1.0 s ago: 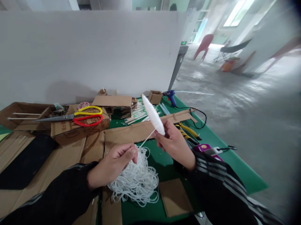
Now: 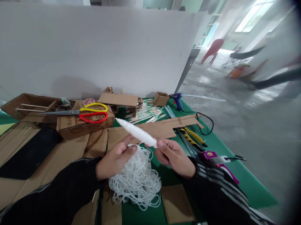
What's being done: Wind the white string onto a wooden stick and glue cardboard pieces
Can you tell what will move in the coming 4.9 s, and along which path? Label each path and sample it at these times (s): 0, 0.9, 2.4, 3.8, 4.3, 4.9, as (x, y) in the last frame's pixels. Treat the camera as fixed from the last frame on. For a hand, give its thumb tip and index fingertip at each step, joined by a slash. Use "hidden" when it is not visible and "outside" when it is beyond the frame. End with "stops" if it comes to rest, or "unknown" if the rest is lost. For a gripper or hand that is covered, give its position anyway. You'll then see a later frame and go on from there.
wooden stick wound with white string: (137, 133) (133, 128) (132, 129) (124, 139) (121, 141) (123, 147)
left hand: (139, 146)/(143, 141) (137, 142)/(142, 144) (137, 161)/(132, 176) (137, 145)/(142, 139) (141, 148)/(146, 145) (146, 157)/(148, 147)
right hand: (157, 141)/(160, 155) (154, 143)/(150, 148) (153, 143)/(150, 144) (150, 149)/(149, 154) (152, 149)/(151, 151) (147, 154)/(145, 159)

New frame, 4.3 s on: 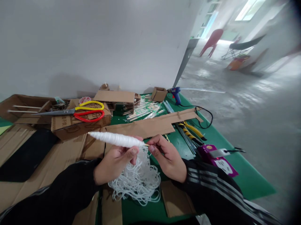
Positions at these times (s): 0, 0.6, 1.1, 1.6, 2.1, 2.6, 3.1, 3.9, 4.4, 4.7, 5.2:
wooden stick wound with white string: (117, 139) (120, 145) (117, 141) (121, 145) (123, 143) (120, 142) (115, 145) (114, 146) (114, 144) (114, 144) (116, 141)
left hand: (138, 145)/(144, 142) (143, 154)/(145, 144) (140, 147)/(142, 141) (144, 152)/(146, 146) (143, 154)/(146, 142) (143, 151)/(144, 142) (143, 152)/(145, 147) (142, 152)/(142, 147) (142, 151)/(142, 145) (141, 151)/(141, 144) (140, 149)/(140, 142)
right hand: (149, 146)/(148, 148) (144, 151)/(143, 156) (148, 150)/(143, 144) (144, 153)/(144, 155) (146, 150)/(144, 159) (146, 149)/(147, 154) (146, 149)/(148, 154) (147, 150)/(146, 152) (149, 148)/(149, 150) (150, 147)/(149, 152) (151, 148)/(150, 149)

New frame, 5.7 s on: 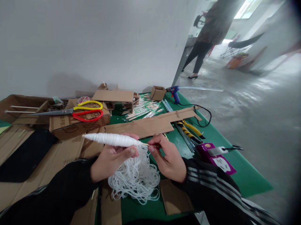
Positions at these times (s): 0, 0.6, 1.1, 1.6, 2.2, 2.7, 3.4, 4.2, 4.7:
wooden stick wound with white string: (114, 139) (111, 145) (109, 145) (108, 147) (110, 146) (111, 142) (117, 140) (119, 138) (120, 139)
left hand: (137, 147)/(137, 140) (139, 152)/(139, 145) (139, 152)/(140, 146) (141, 151)/(140, 146) (139, 151)/(139, 144) (138, 149)/(138, 144) (137, 148)/(137, 141) (137, 147)/(136, 137) (137, 147)/(137, 138)

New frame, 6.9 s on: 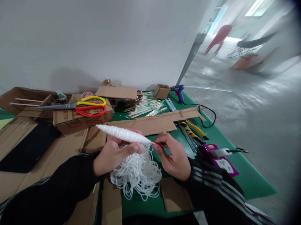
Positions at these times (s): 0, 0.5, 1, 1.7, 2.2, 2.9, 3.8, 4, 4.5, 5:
wooden stick wound with white string: (125, 134) (126, 136) (125, 135) (124, 138) (124, 139) (124, 142) (141, 127) (145, 124) (141, 130) (131, 142)
tangled pile of white string: (136, 171) (136, 171) (136, 171) (136, 171) (136, 171) (136, 171) (135, 180) (136, 178) (140, 180) (139, 185)
left hand: (141, 145)/(141, 135) (141, 144)/(142, 134) (142, 145)/(141, 134) (142, 148)/(143, 137) (143, 149)/(144, 139) (146, 151)/(142, 140) (124, 169)/(124, 171) (118, 169)/(122, 178) (132, 167)/(131, 162) (126, 161)/(126, 161)
right hand: (155, 144)/(156, 147) (158, 143)/(157, 148) (154, 144)/(155, 146) (154, 145)/(153, 149) (155, 145)/(154, 148) (140, 152)/(139, 140) (148, 145)/(140, 150) (150, 141)/(142, 146) (150, 150)/(139, 152) (133, 168)/(135, 159)

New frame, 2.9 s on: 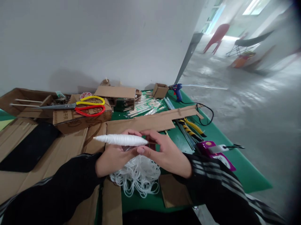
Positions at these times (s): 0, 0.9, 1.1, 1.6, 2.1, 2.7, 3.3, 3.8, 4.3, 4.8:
wooden stick wound with white string: (122, 140) (138, 124) (142, 122) (139, 128) (130, 139) (128, 144) (128, 146) (129, 144) (124, 149) (131, 140)
tangled pile of white string: (136, 173) (133, 174) (134, 173) (138, 175) (137, 178) (136, 177) (134, 177) (136, 178) (133, 178) (134, 181)
left hand: (144, 148)/(140, 137) (123, 166)/(123, 168) (117, 166)/(121, 174) (131, 164)/(130, 160) (125, 159)/(125, 158) (125, 156)/(125, 153) (124, 154)/(119, 150) (128, 165)/(126, 157) (124, 165)/(127, 153) (133, 169)/(132, 158)
right hand: (138, 149)/(137, 137) (145, 142)/(138, 146) (147, 138)/(141, 143) (147, 146)/(137, 149) (131, 165)/(133, 156) (135, 163)/(137, 161) (135, 165)/(136, 161) (131, 167)/(130, 161) (133, 168)/(131, 165) (133, 167)/(134, 164)

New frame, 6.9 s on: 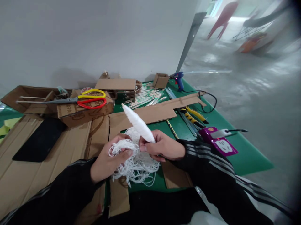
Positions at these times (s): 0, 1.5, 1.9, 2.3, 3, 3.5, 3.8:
wooden stick wound with white string: (139, 124) (131, 131) (131, 131) (130, 132) (132, 130) (136, 126) (132, 130)
tangled pile of white string: (134, 159) (134, 163) stops
left hand: (132, 149)/(129, 143) (135, 150)/(132, 142) (131, 147)/(130, 142) (135, 149)/(133, 142) (134, 147)/(134, 144) (131, 144)/(131, 150) (135, 150)/(133, 148)
right hand: (140, 150)/(143, 149) (135, 153)/(136, 151) (137, 154)/(137, 152) (135, 154)/(135, 153) (133, 154)/(132, 152) (134, 150)/(139, 148) (134, 151)/(136, 150)

